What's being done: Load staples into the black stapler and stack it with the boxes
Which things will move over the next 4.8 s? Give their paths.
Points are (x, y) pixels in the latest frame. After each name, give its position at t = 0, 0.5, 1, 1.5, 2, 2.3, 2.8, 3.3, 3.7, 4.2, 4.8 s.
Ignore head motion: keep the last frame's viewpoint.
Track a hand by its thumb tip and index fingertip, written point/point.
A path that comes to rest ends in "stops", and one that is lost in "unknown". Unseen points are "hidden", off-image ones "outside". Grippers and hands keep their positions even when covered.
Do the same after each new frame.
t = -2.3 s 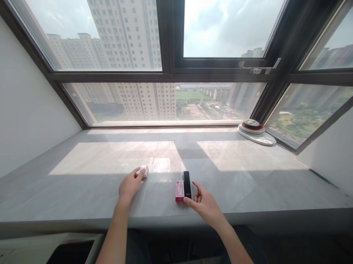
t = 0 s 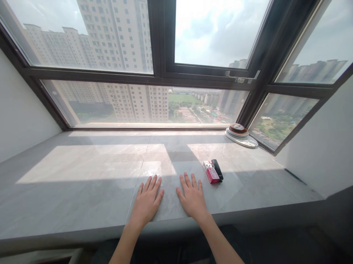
black stapler: (217, 170) (217, 170) (217, 170) (217, 170) (217, 170) (217, 170) (217, 170) (216, 166) (213, 170) (168, 177) (183, 181)
pink staple box: (212, 174) (212, 174) (212, 174) (212, 174) (212, 174) (212, 174) (212, 174) (212, 174) (212, 174) (157, 179) (136, 177)
small white patterned box: (207, 165) (207, 165) (207, 165) (207, 165) (207, 165) (207, 165) (207, 165) (207, 165) (207, 165) (158, 169) (155, 167)

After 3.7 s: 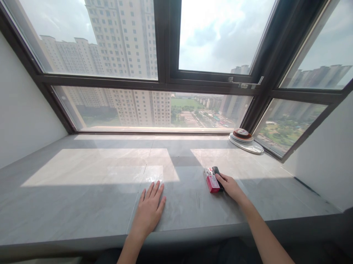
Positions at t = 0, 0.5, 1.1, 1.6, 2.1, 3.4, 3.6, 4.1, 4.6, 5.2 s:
black stapler: (218, 177) (171, 183) (186, 189) stops
pink staple box: (214, 190) (214, 190) (214, 190) (214, 190) hidden (177, 204) (175, 205) (177, 206) (171, 207) (171, 208)
pink staple box: (213, 182) (161, 186) (139, 183) (124, 202) stops
small white patterned box: (208, 172) (162, 176) stops
left hand: (164, 198)/(166, 185) (163, 192)/(157, 181) (144, 187)/(134, 178) (128, 199)/(117, 192) (165, 191)/(164, 182) (171, 212)/(172, 202) (172, 212)/(172, 203) (171, 214)/(171, 205) (171, 213)/(172, 199) (171, 213)/(169, 205)
right hand: (216, 175)/(214, 179) (172, 179)/(170, 182) (187, 185)/(185, 186) stops

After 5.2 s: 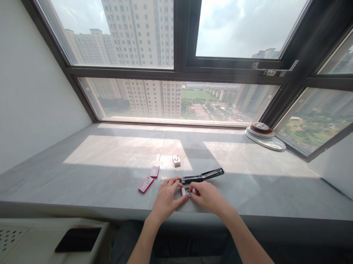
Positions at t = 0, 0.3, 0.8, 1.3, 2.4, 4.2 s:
black stapler: (201, 177) (201, 177) (205, 176) (192, 175) (194, 180) hidden
pink staple box: (187, 192) (141, 184) stops
pink staple box: (146, 184) (146, 184) (146, 184) (146, 184) (165, 177) (141, 169)
left hand: (186, 196)/(185, 189) (182, 189)/(180, 195) (190, 186)/(190, 182) (193, 186)/(190, 183) (169, 177)/(162, 163) (144, 178)/(147, 170)
right hand: (193, 194)/(192, 195) (206, 186)/(210, 195) (221, 175)/(219, 171) (189, 177)/(193, 173) (191, 173)/(192, 178) unknown

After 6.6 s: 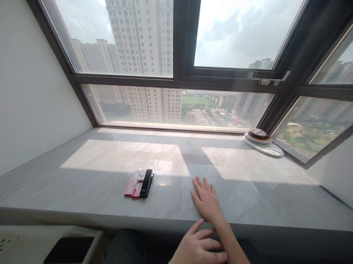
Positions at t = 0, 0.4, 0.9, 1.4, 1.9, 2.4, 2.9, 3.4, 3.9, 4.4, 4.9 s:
black stapler: (147, 183) (147, 183) (147, 183) (147, 183) (147, 183) (147, 183) (147, 183) (147, 183) (147, 183) (148, 185) (185, 187)
left hand: outside (185, 197)/(184, 181) stops

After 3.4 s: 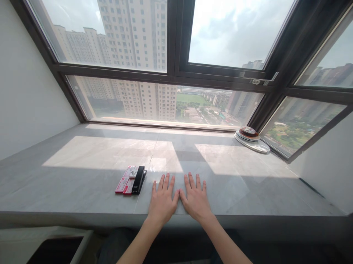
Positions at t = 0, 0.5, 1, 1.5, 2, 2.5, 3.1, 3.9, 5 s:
black stapler: (139, 180) (139, 180) (141, 181) (178, 182) (188, 175) stops
pink staple box: (129, 187) (129, 187) (129, 187) (129, 187) (129, 187) (159, 191) (184, 190) (180, 190) (185, 191)
left hand: (178, 191)/(177, 178) (177, 192)/(177, 177) (170, 221)/(175, 204) (182, 198)/(182, 185) (172, 188)/(170, 175) (157, 198)/(161, 188) (179, 196)/(181, 182) (175, 196)/(178, 181) (175, 197)/(178, 182)
right hand: (181, 190)/(186, 176) (182, 189)/(186, 176) (135, 175)/(143, 168) (176, 179)/(175, 175) (213, 173)/(207, 172) (193, 194)/(192, 192) (190, 186)/(192, 193) (188, 189)/(186, 188) (197, 188)/(196, 189)

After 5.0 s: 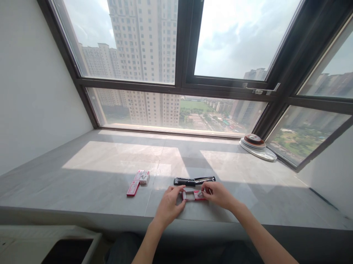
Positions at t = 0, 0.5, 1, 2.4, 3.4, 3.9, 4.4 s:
black stapler: (194, 181) (194, 181) (192, 185) (187, 187) (205, 193) (196, 192) (196, 193)
pink staple box: (194, 195) (195, 198) (196, 197) (196, 197) (184, 194) (190, 198) (190, 198)
pink staple box: (133, 188) (133, 188) (133, 188) (133, 188) (133, 188) (133, 188) (144, 200)
silver strip of staples: (200, 193) (197, 198) (191, 188) hidden hidden hidden hidden
left hand: (183, 201)/(187, 186) (190, 195)/(192, 192) (183, 192)/(181, 187) (183, 194)/(181, 188) (182, 203)/(186, 186) (185, 199)/(184, 183) (146, 208)/(146, 189)
right hand: (204, 193)/(203, 194) (202, 203)/(199, 195) (191, 189)/(189, 188) (188, 184)/(192, 182) (208, 187)/(202, 187) (197, 187)/(194, 184) (198, 187)/(194, 184)

